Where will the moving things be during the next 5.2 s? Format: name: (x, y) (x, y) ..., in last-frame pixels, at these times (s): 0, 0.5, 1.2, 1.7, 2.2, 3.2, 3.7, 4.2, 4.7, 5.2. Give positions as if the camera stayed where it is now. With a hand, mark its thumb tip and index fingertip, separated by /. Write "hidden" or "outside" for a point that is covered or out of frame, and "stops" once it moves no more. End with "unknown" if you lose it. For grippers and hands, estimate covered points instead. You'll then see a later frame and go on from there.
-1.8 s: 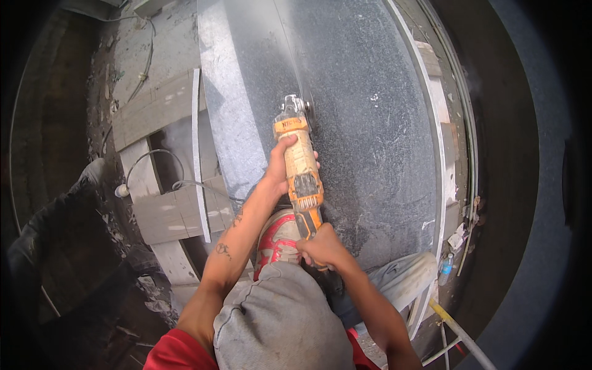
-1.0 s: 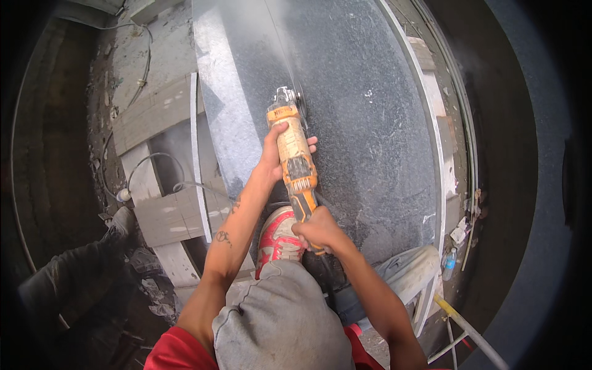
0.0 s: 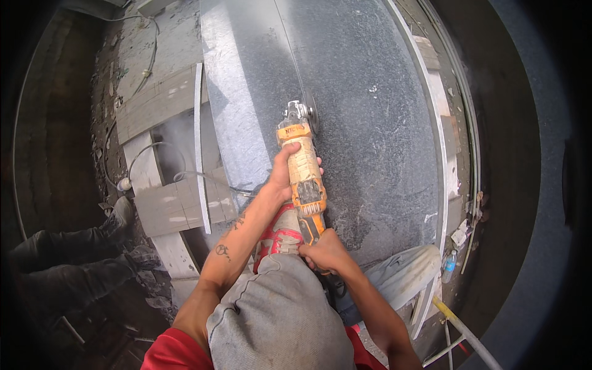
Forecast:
orange corded angle grinder: (304, 177) (304, 180) (305, 176) (306, 177) (301, 156) (305, 189) (302, 159) (302, 161) (306, 188) (306, 192)
left hand: (296, 142)/(313, 149) (296, 147)/(314, 154) (296, 141)/(313, 149) (297, 143)/(313, 150) (292, 121)/(308, 130) (300, 157)/(314, 163) (293, 125)/(310, 135) (293, 128)/(309, 137) (298, 154)/(314, 161) (299, 159)/(314, 165)
right hand: (301, 249)/(306, 256) (302, 252)/(307, 260) (303, 248)/(308, 255) (304, 250)/(308, 256) (301, 229)/(304, 234) (303, 256)/(311, 262) (300, 234)/(305, 239) (301, 234)/(304, 241) (302, 255)/(311, 258) (301, 259)/(312, 261)

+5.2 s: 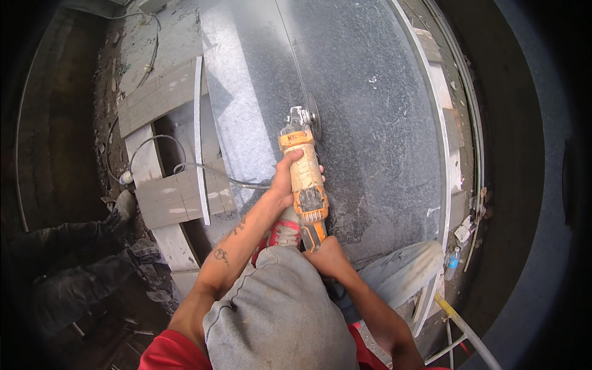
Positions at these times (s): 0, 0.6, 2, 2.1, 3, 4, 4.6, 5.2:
orange corded angle grinder: (306, 183) (304, 169) (308, 191) (307, 191) (268, 147) (324, 354) (169, 330) outside
left hand: (299, 149)/(315, 156) (296, 135)/(313, 144) (301, 155)/(316, 164) (301, 156)/(316, 164) (235, 108)/(277, 105) outside/(315, 265) (119, 300)/(164, 251) outside/(200, 330)
right hand: (300, 251)/(312, 254) (302, 242)/(308, 247) (303, 259)/(313, 260) (302, 259)/(312, 260) (300, 222)/(308, 222) (417, 290)/(418, 299) (343, 340)/(343, 338) (324, 318)/(326, 320)

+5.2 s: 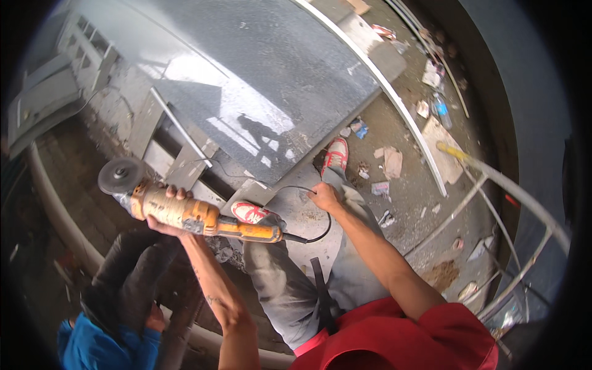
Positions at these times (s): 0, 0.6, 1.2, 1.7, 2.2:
orange corded angle grinder: (190, 216) (222, 167) (230, 129) (237, 123) (234, 115)
left hand: (149, 221)/(161, 187) (191, 170)/(205, 148) (205, 123)/(214, 105) (213, 113)/(226, 101) (213, 104)/(226, 96)
right hand: (306, 197)/(312, 199) (266, 183)/(274, 186) (268, 153)/(271, 144) (268, 150)/(272, 148) (263, 146)/(268, 143)

